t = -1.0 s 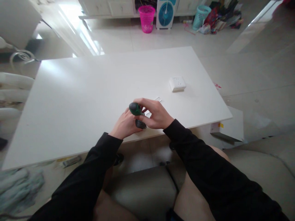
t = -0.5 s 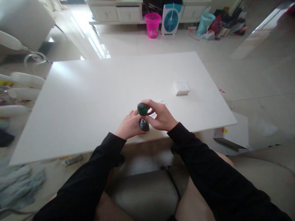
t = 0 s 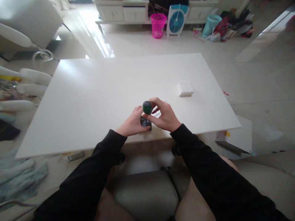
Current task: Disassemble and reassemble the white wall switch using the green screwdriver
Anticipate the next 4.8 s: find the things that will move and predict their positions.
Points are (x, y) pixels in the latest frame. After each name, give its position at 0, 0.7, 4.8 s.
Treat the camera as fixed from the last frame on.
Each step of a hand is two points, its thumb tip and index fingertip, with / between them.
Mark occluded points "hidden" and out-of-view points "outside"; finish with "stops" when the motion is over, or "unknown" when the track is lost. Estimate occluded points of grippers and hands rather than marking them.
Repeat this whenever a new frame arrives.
right hand: (144, 115)/(147, 107) (147, 130)/(147, 113) (149, 132)/(145, 121)

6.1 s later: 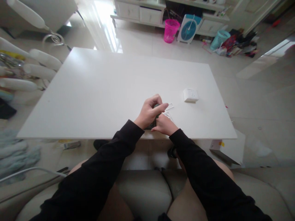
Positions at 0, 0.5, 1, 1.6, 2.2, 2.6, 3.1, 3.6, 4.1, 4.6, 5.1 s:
left hand: (170, 102)/(161, 109) (170, 101)/(163, 106) (172, 101)/(163, 106) (171, 101)/(162, 103) (170, 99)/(168, 105) (171, 101)/(166, 104) (171, 102)/(165, 105) (171, 102)/(167, 104) (162, 95)/(163, 98) (166, 96)/(169, 103) (166, 96)/(165, 105)

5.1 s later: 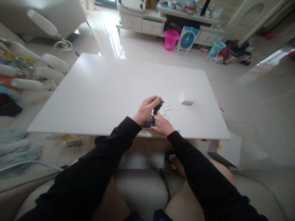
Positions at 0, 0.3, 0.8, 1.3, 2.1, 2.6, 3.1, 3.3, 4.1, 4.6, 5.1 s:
green and black screwdriver: (156, 110) (155, 109) (158, 110) (158, 109) (141, 102) (137, 102) (137, 102) (136, 99) (141, 107) (139, 109) (138, 108)
small metal screw: hidden hidden hidden hidden (159, 112) (158, 112) (158, 110) (155, 105) (153, 108) (150, 106) (153, 105)
left hand: (163, 96)/(162, 104) (158, 94)/(162, 103) (164, 98)/(163, 106) (162, 95)/(164, 106) (142, 80)/(145, 97) (140, 81)/(142, 98) (139, 83)/(141, 98) (150, 93)/(145, 99) (153, 106)/(152, 108) (150, 107)/(150, 108) (151, 102)/(151, 101)
right hand: (150, 128)/(151, 118) (149, 128)/(151, 119) (149, 128)/(151, 119) (149, 129)/(151, 119) (159, 120)/(159, 116) (158, 119)/(157, 117) (157, 116)/(155, 115) (155, 112)/(152, 108) (153, 111)/(154, 109) (150, 106)/(151, 107) (152, 109)/(152, 107)

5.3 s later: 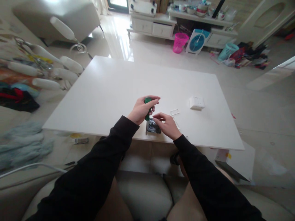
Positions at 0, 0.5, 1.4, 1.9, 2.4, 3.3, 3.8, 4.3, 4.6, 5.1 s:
green and black screwdriver: (147, 111) (148, 112) (143, 109) (134, 105) (135, 105) (137, 106) (136, 106) (136, 107) (135, 106) (138, 109)
small metal screw: (153, 117) (158, 111) (160, 113) (154, 124) (153, 123) (152, 124) (151, 124) hidden hidden hidden
left hand: (160, 101)/(160, 100) (161, 103)/(160, 102) (154, 94)/(146, 100) (132, 81)/(127, 95) (133, 83)/(127, 97) (137, 84)/(129, 98) (138, 85)/(130, 97) (136, 87)/(129, 99) (137, 87)/(130, 99) (138, 89)/(132, 101)
right hand: (153, 118)/(153, 119) (157, 114)/(157, 113) (161, 111)/(161, 114) (153, 124)/(154, 125) (153, 124)/(153, 125) (151, 125)/(153, 126) (150, 127)/(152, 125) (154, 127)/(155, 124) (152, 132)/(155, 117) (152, 134)/(154, 122)

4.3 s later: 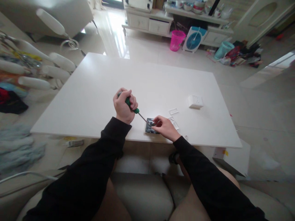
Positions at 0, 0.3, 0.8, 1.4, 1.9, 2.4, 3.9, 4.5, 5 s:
green and black screwdriver: (133, 107) (133, 107) (136, 110) (136, 110) (137, 110) (139, 112) (145, 111) stops
left hand: (133, 86)/(126, 99) (135, 86)/(127, 98) (136, 88)/(130, 100) (133, 87)/(133, 103) (135, 88)/(134, 102) (141, 94)/(137, 105) (157, 109)/(150, 116) (157, 108)/(151, 120) (158, 108)/(150, 118)
right hand: (152, 127)/(153, 124) (151, 132)/(154, 117) (151, 135)/(152, 122) stops

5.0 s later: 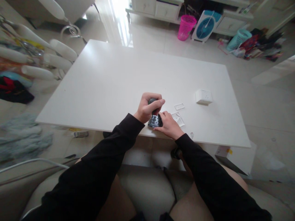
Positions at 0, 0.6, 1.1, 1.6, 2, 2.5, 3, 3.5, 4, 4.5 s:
green and black screwdriver: (153, 104) (150, 106) (143, 116) (146, 116) (149, 107) (147, 104) (149, 105) (152, 106) (153, 107) (157, 107)
left hand: (166, 101)/(156, 112) (160, 108)/(157, 111) (150, 118)/(150, 119) (150, 118)/(149, 120) (159, 108)/(153, 111) (151, 87)/(145, 99) (155, 86)/(146, 99) (162, 90)/(153, 99) (161, 94)/(153, 103) (168, 95)/(159, 102)

